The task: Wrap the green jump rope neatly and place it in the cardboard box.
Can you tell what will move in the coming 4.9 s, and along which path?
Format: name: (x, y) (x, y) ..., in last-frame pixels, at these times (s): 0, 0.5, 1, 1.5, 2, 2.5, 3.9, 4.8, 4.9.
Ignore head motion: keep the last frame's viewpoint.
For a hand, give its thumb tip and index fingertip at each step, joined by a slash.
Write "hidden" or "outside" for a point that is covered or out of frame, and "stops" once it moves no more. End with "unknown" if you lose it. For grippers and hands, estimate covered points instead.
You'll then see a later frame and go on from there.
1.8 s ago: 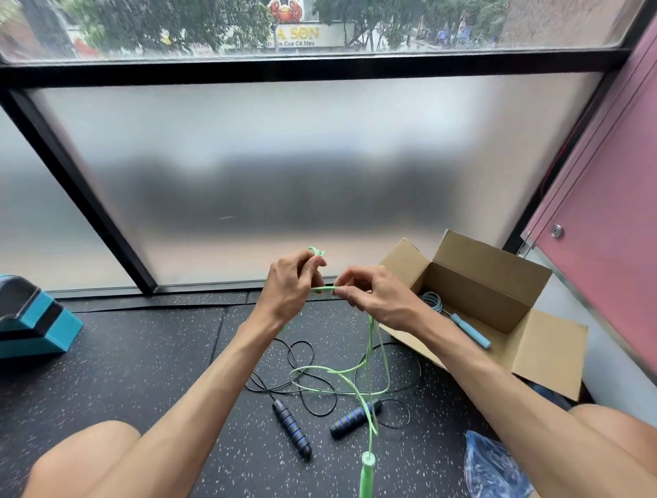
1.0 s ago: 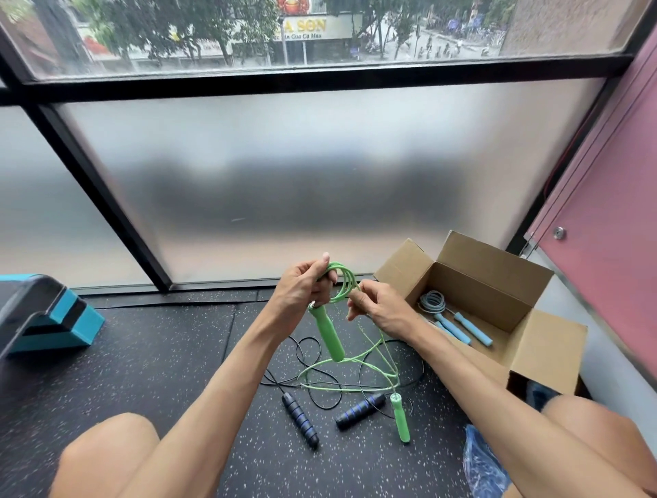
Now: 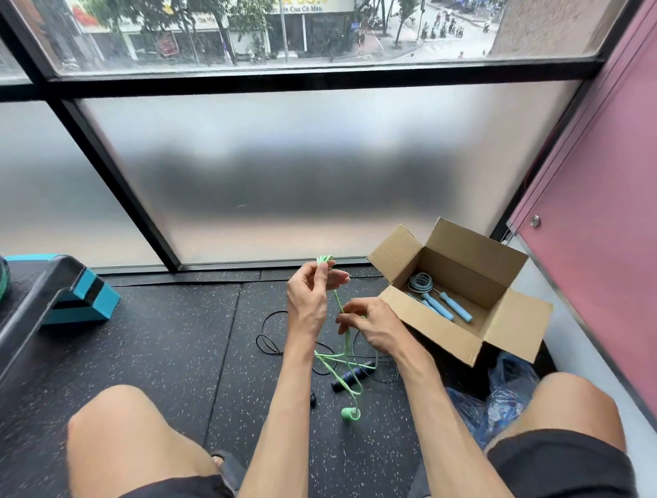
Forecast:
green jump rope: (333, 290) (298, 311) (296, 295) (282, 312) (313, 287) (292, 277) (309, 260) (327, 306) (332, 305)
left hand: (323, 262)/(334, 266) (255, 274)/(267, 278) (180, 290)/(189, 286) (229, 267)/(238, 272) (304, 249)/(315, 261) (281, 234)/(288, 236) (285, 226)/(305, 232) (331, 283)/(324, 298) (336, 290)/(327, 308)
right hand: (337, 317)/(336, 323) (394, 309)/(386, 312) (464, 322)/(467, 311) (404, 319)/(399, 310) (313, 287)/(307, 283) (326, 318)/(329, 321) (342, 308)/(338, 316) (334, 293)/(336, 300) (339, 287)/(343, 294)

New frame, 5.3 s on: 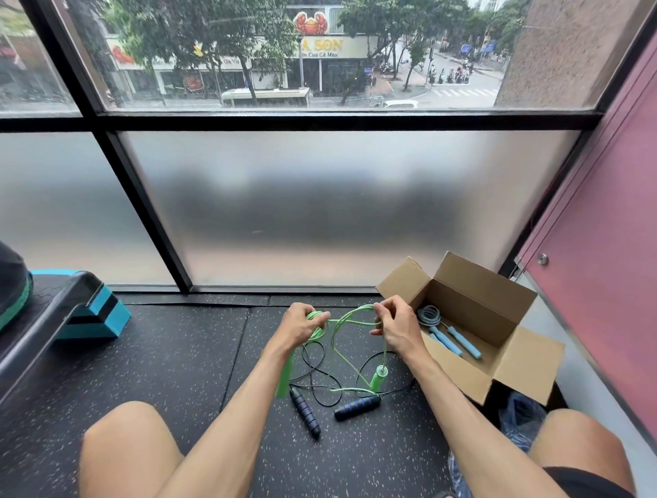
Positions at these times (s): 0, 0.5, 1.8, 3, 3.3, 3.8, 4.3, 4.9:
green jump rope: (328, 327) (331, 320) (322, 321) (249, 330) (261, 319) (318, 308) (326, 308) (321, 284)
left hand: (330, 314)/(323, 328) (311, 309)/(302, 325) (320, 299)/(318, 316) (185, 323)/(189, 325) (238, 286)/(239, 295) (317, 273)/(304, 285) (323, 276)/(325, 295) (311, 250)/(324, 260)
right hand: (375, 305)/(375, 312) (361, 308)/(357, 310) (372, 342)/(362, 345) unknown

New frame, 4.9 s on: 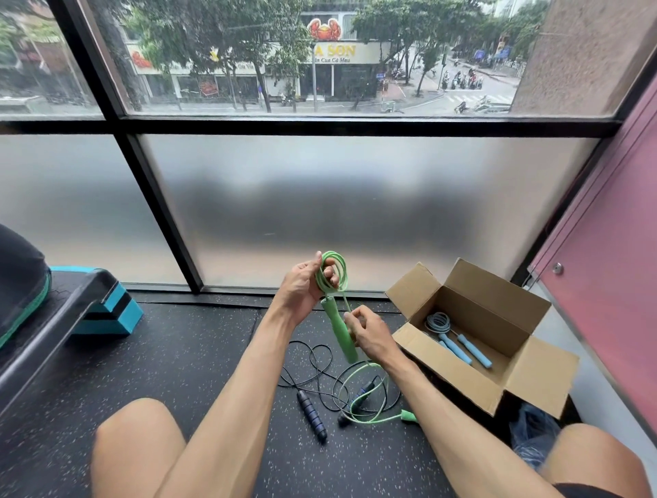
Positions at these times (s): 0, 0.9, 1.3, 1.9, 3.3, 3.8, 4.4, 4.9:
green jump rope: (333, 287) (330, 301) (335, 284) (312, 246) (282, 266) (280, 268) (275, 269) (308, 303)
left hand: (323, 253)/(336, 263) (330, 273)/(330, 299) (334, 241)/(323, 264) (294, 212)/(307, 218) (256, 235)/(259, 239) (269, 236)/(266, 239) (269, 245)/(278, 251) (305, 278)/(311, 297)
right hand: (346, 315)/(348, 324) (345, 281)/(344, 286) (353, 279)/(350, 294) (353, 301)/(352, 308) (340, 336)/(340, 347) (359, 332)/(358, 342) (321, 329)/(318, 344) (334, 256)/(324, 269)

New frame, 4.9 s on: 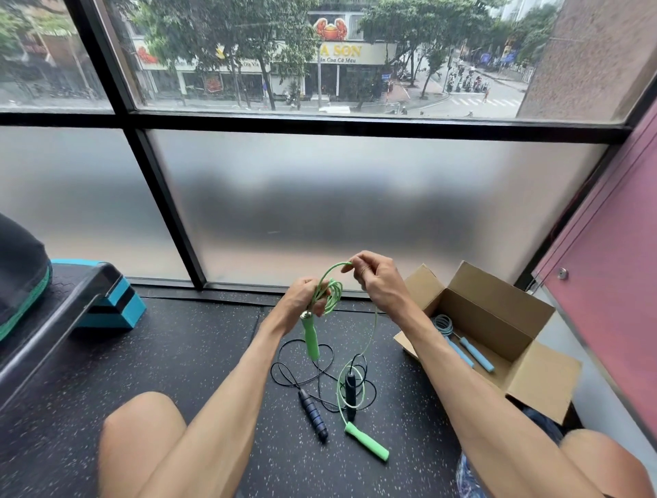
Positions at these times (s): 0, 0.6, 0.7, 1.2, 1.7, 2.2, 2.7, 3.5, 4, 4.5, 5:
green jump rope: (328, 302) (338, 258) (329, 253) (323, 275) (336, 293) (336, 267) (322, 277) (322, 276) (343, 319) (338, 295) (349, 332)
black jump rope: (322, 386) (322, 386) (322, 386) (322, 386) (322, 386) (321, 376) (331, 378) (335, 396) (344, 407) (353, 468) (353, 468)
left hand: (325, 278)/(331, 296) (323, 227)/(339, 235) (318, 223)/(331, 227) (327, 263)/(326, 272) (352, 259)/(336, 279) (333, 224)/(323, 250) (302, 240)/(310, 264) (334, 259)/(326, 271) (361, 291)/(348, 309) (340, 263)/(328, 286) (351, 300)/(352, 332)
right hand: (355, 258)/(346, 270) (358, 292)/(360, 298) (356, 311)/(362, 313) (341, 292)/(339, 302) (350, 268)/(356, 274) (357, 315)/(354, 321) (379, 270)/(372, 273) (352, 313)/(349, 320) (363, 302)/(364, 308) (385, 323)/(380, 327) (398, 280)/(392, 278)

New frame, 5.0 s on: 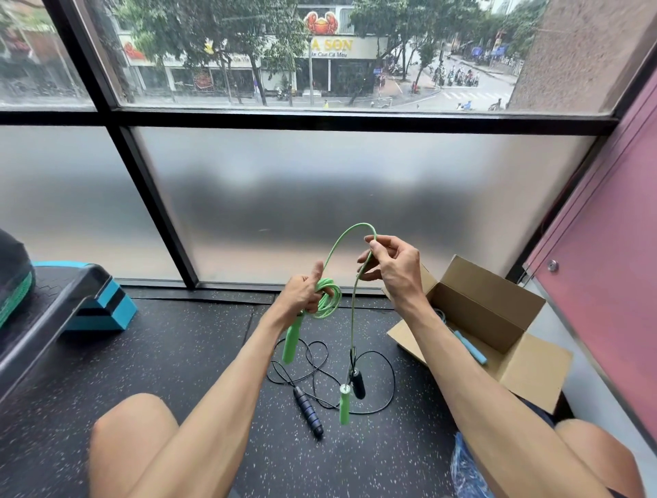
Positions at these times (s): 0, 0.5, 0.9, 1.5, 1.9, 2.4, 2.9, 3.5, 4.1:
green jump rope: (328, 296) (351, 304) (345, 272) (314, 284) (321, 311) (337, 289) (311, 267) (342, 313) (325, 268)
left hand: (330, 266)/(331, 297) (362, 292)/(359, 308) (356, 250)/(347, 266) (311, 242)/(317, 278) (337, 283)/(320, 302) (327, 258)/(340, 272) (313, 254)/(314, 259) (350, 277)/(340, 300) (319, 239)/(331, 242)
right hand: (373, 244)/(368, 244) (405, 247)/(397, 247) (357, 304)/(348, 297) (370, 307)/(367, 308) (371, 298)/(380, 284) (356, 304)/(351, 314) (342, 318)/(343, 325) (358, 278)/(361, 281) (362, 333)/(368, 331)

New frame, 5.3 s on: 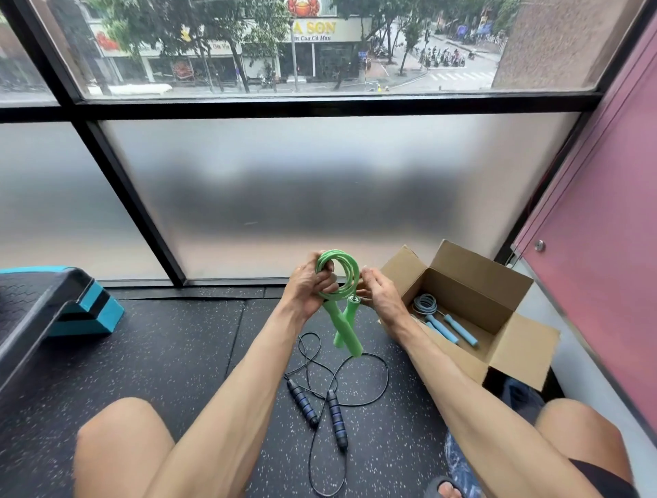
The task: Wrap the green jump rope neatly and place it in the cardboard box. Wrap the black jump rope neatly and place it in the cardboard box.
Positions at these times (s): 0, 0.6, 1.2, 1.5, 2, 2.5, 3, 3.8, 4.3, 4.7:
green jump rope: (339, 291) (359, 296) (432, 299) (458, 309) (465, 332) stops
black jump rope: (324, 392) (324, 392) (324, 392) (324, 392) (324, 392) (324, 392) (324, 392) (313, 381) (309, 359) (314, 357)
left hand: (326, 253)/(332, 268) (346, 266)/(352, 272) (418, 277)/(419, 283) (450, 304)/(449, 299) (430, 322)/(424, 325) (430, 318)/(423, 324) (343, 332)/(345, 334) (321, 408)/(326, 395) (305, 354)/(298, 350) (318, 336)/(314, 328)
right hand: (362, 269)/(352, 281) (361, 283)/(363, 292) (436, 287)/(436, 296) (468, 309)/(466, 317) (473, 332)/(470, 339) (466, 332)/(469, 338) (375, 341)/(372, 342) (330, 422)/(337, 416) (333, 345)/(337, 353) (311, 305)/(314, 315)

